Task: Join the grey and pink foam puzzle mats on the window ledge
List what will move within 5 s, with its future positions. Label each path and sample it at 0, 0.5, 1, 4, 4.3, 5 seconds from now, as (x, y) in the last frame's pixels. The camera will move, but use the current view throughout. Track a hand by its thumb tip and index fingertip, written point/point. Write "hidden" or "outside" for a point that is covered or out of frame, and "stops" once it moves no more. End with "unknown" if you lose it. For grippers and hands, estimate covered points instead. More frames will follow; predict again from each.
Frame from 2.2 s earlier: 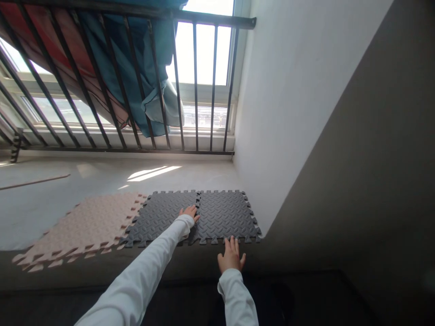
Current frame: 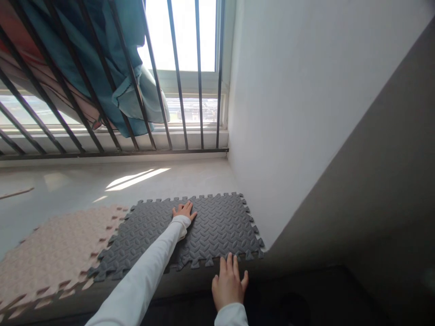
pink foam puzzle mat: (58, 253) (58, 253) (59, 251) (213, 180) stops
left hand: (195, 211)/(193, 204) (167, 244)/(168, 229) (75, 283)/(75, 276) unknown
right hand: (222, 278)/(221, 257) (224, 275)/(222, 256) (224, 276)/(222, 255) (207, 198)/(210, 196) (206, 196)/(210, 194) (203, 202)/(207, 196)

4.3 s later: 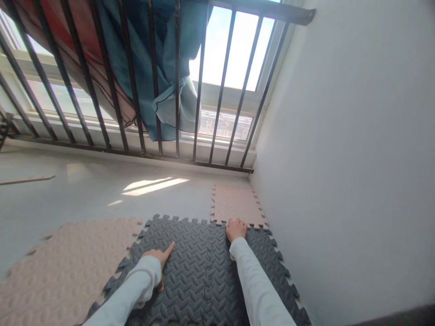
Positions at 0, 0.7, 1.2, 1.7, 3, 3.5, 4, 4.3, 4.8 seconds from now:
pink foam puzzle mat: (68, 268) (68, 268) (68, 268) (68, 268) (68, 268) (68, 268) (68, 268) (65, 269) (54, 250)
left hand: (164, 288)/(174, 243) (159, 293)/(173, 242) (154, 290)/(173, 242) (153, 288)/(172, 242) (165, 287)/(174, 243) unknown
right hand: (228, 224)/(231, 222) (224, 231)/(227, 224) (239, 231)/(244, 225) (245, 234)/(252, 227) (214, 231)/(217, 224) (220, 260)/(223, 245) (250, 300)/(253, 281) (249, 306)/(250, 284) (254, 312)/(254, 290)

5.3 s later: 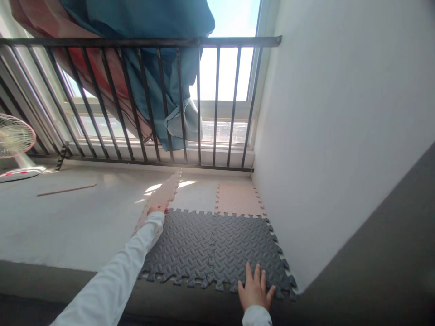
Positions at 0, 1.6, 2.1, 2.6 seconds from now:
pink foam puzzle mat: (160, 199) (195, 198) (194, 198) hidden
left hand: (172, 202)/(170, 210) (212, 217)/(213, 210) (213, 216)/(212, 210) unknown
right hand: (244, 282)/(247, 264) (231, 278)/(242, 264) stops

